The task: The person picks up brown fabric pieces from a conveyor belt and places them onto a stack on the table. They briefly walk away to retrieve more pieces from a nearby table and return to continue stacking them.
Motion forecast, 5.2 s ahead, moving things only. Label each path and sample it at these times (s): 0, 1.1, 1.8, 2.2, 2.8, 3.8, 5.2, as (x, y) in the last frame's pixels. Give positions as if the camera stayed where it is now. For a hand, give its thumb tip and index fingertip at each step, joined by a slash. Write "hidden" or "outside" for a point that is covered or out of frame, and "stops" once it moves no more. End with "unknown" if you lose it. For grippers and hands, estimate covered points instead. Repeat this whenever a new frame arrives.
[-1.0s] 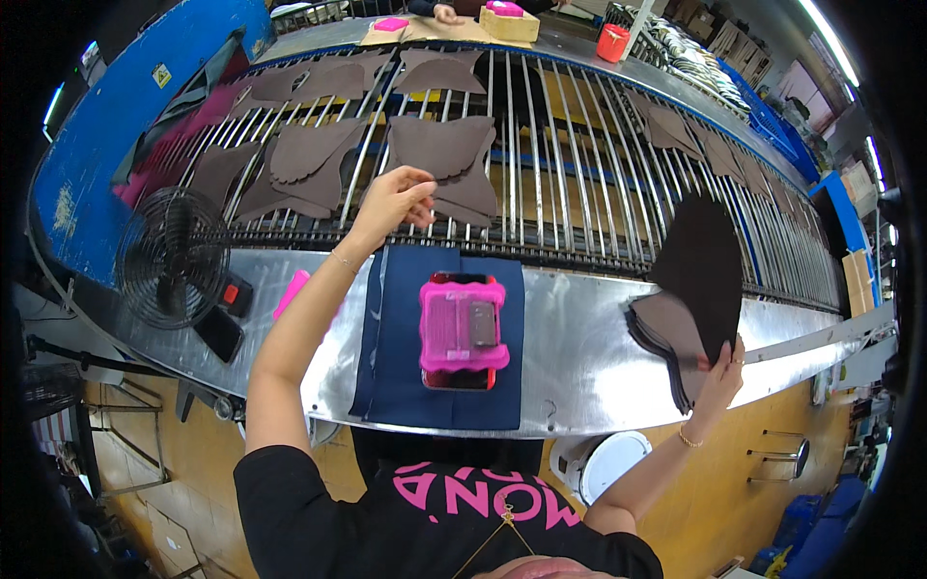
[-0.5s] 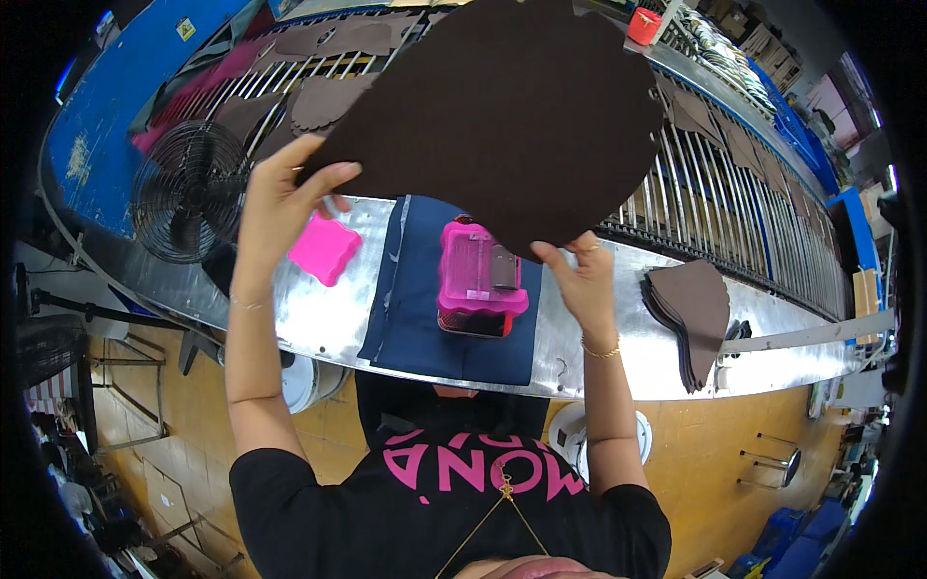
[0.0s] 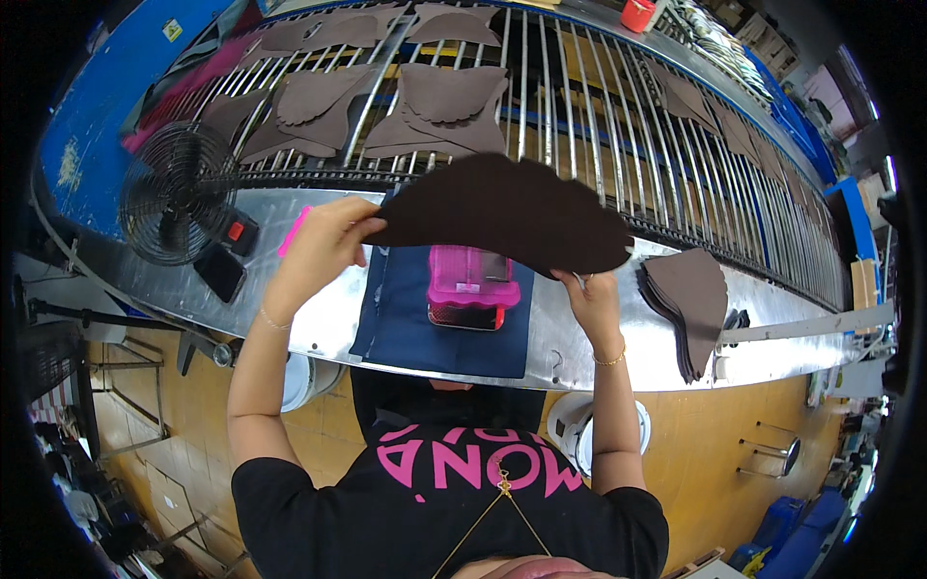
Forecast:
brown scalloped fabric piece: (503, 213) (582, 147) (568, 171) stops
brown scalloped fabric piece: (691, 294) (691, 294) (691, 294) (700, 245) (432, 128) (683, 298) (517, 131)
left hand: (373, 223)/(374, 220) (326, 207)/(323, 169) (373, 209)/(372, 179) (401, 236)/(400, 194) (291, 207)/(294, 200) (570, 234)/(572, 221) (367, 227)/(355, 198)
right hand: (556, 274)/(556, 265) (619, 179)/(623, 173) (692, 329)/(707, 343) (722, 310)/(730, 292) (508, 244)/(517, 228) (693, 331)/(707, 319) (694, 338)/(710, 353)

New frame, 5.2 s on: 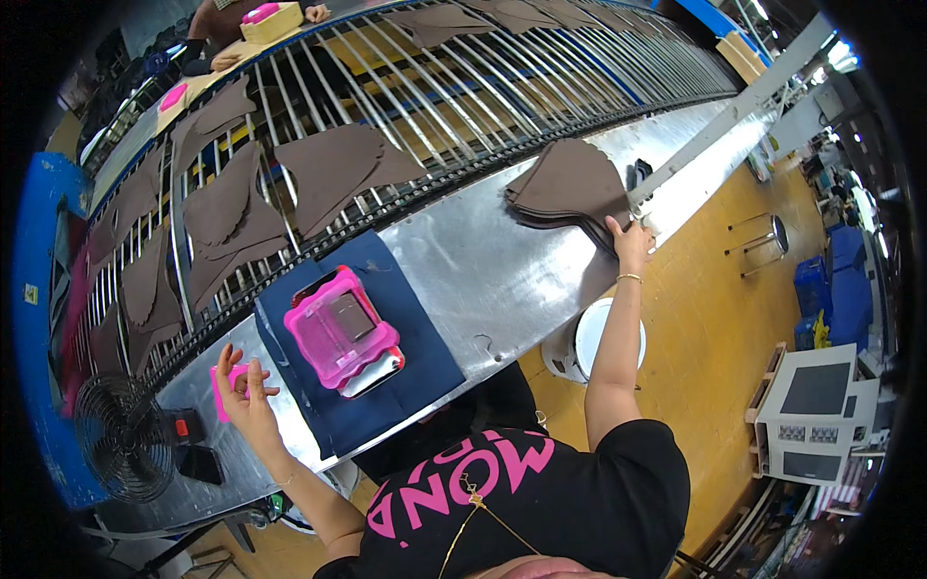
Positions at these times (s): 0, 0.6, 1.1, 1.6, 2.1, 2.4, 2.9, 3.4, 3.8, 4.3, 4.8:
brown scalloped fabric piece: (575, 181) (568, 187) (500, 140) (217, 262) (321, 281) (455, 247) (445, 145) (309, 145) (303, 162) stops
left hand: (252, 363)/(228, 346) (253, 375)/(227, 358) (259, 360)/(227, 339) (187, 394)/(185, 382) (251, 369)/(247, 361) (333, 315)/(331, 309) (377, 105)/(392, 92) (170, 311)/(110, 293) (194, 408)/(153, 405) (226, 364)/(181, 349) (250, 378)/(203, 362)
right hand: (606, 218)/(632, 219) (632, 203)/(637, 211) (615, 157)/(618, 143) (349, 284)/(342, 263) (425, 270)/(414, 265) (516, 255)/(523, 251) (551, 173)/(558, 145) (355, 163)/(351, 152) (361, 147)/(372, 149) (613, 217)/(636, 219) (615, 214)/(634, 212)

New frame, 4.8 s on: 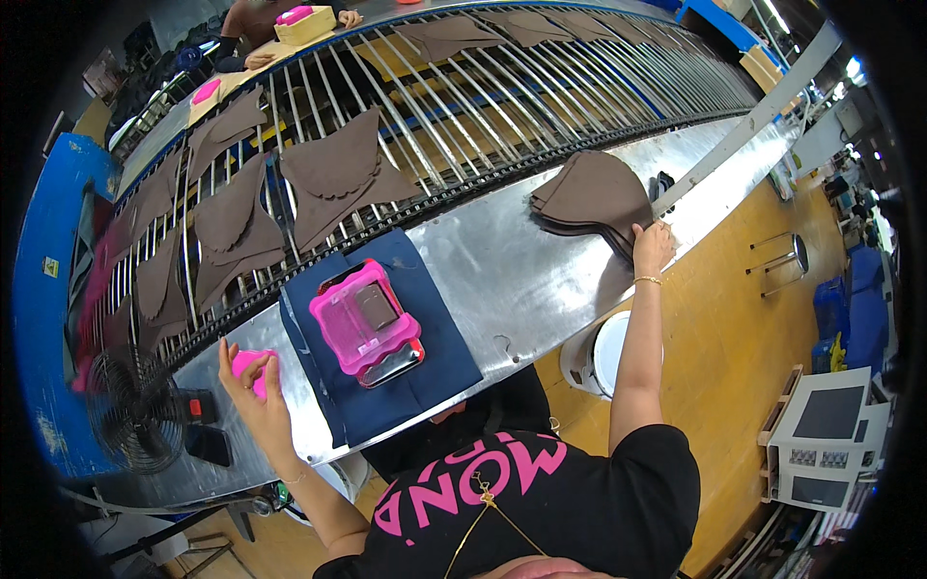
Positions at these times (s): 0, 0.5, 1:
brown scalloped fabric piece: (598, 193) (587, 180) (292, 196)
left hand: (270, 359)/(225, 340) (286, 356)/(241, 330) (225, 342)/(213, 322)
right hand: (638, 226)/(657, 225) (639, 199)/(637, 190) (403, 251)/(401, 234)

